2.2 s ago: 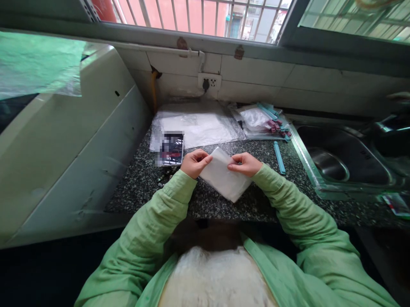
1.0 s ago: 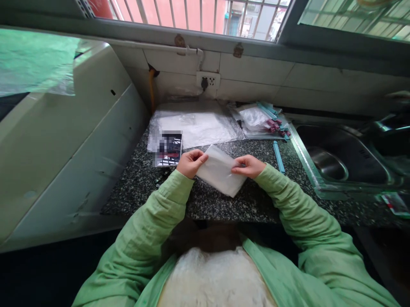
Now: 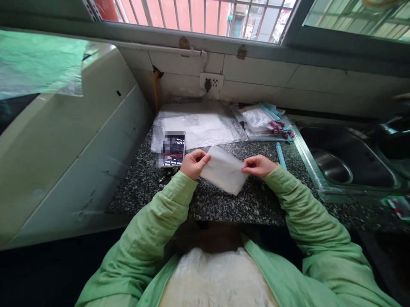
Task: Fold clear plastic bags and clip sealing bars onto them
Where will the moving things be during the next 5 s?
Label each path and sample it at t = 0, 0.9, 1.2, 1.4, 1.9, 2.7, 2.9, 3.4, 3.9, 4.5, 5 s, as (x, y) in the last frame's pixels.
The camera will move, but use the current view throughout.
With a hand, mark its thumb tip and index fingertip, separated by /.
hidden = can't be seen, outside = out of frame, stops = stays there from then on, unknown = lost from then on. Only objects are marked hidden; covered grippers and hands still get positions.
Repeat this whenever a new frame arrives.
folded clear plastic bag: (225, 170) (224, 160) (223, 164) (223, 167) (225, 176) (224, 189) (225, 192) (224, 191) (221, 183) stops
left hand: (213, 155)/(206, 162) (207, 151)/(202, 157) (206, 152)/(202, 157) (207, 151)/(206, 156) (215, 156)/(208, 162) (220, 164)/(213, 168) (223, 167)/(214, 170) (221, 163)/(214, 168) (220, 162)/(217, 164) stops
right hand: (241, 171)/(245, 172) (241, 167)/(245, 167) (240, 174)/(245, 173) (241, 177)/(245, 176) (237, 179)/(239, 175) (236, 190)/(236, 188) (232, 177)/(235, 176) (232, 174)/(237, 175) (235, 167)/(236, 167) (239, 160)/(239, 162) (274, 155)/(284, 159)

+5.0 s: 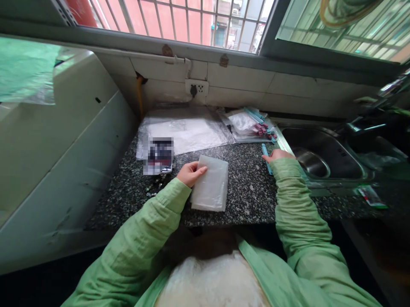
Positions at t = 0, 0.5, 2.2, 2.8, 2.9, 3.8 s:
folded clear plastic bag: (210, 183) (210, 183) (209, 189) (208, 191) (208, 191) (209, 188)
teal sealing clip: (267, 159) (266, 153) (214, 171) stops
left hand: (210, 168)/(209, 169) (209, 166)/(208, 168) (200, 155)/(207, 170) stops
right hand: (261, 156)/(271, 159) (264, 156)/(269, 159) (218, 174)/(217, 171) stops

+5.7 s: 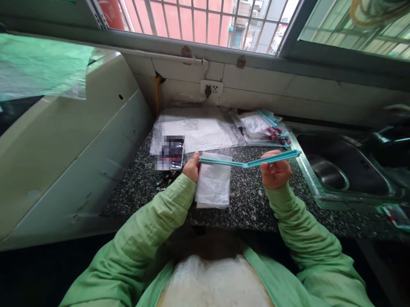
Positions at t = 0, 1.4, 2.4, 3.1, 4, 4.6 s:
left hand: (198, 149)/(205, 155) (194, 147)/(202, 147) (198, 150)/(204, 154) unknown
right hand: (263, 163)/(261, 160) (270, 161)/(265, 158) (242, 170)/(243, 165) (243, 164)/(246, 162) (242, 168)/(243, 165) (239, 170)/(240, 167)

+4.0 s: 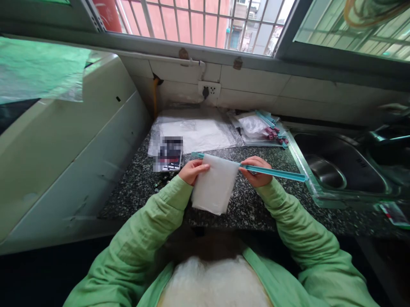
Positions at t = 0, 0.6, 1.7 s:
teal sealing clip: (245, 166) (242, 169) (220, 163)
right hand: (240, 168)/(241, 166) (237, 170)/(238, 168) (239, 172)/(235, 159)

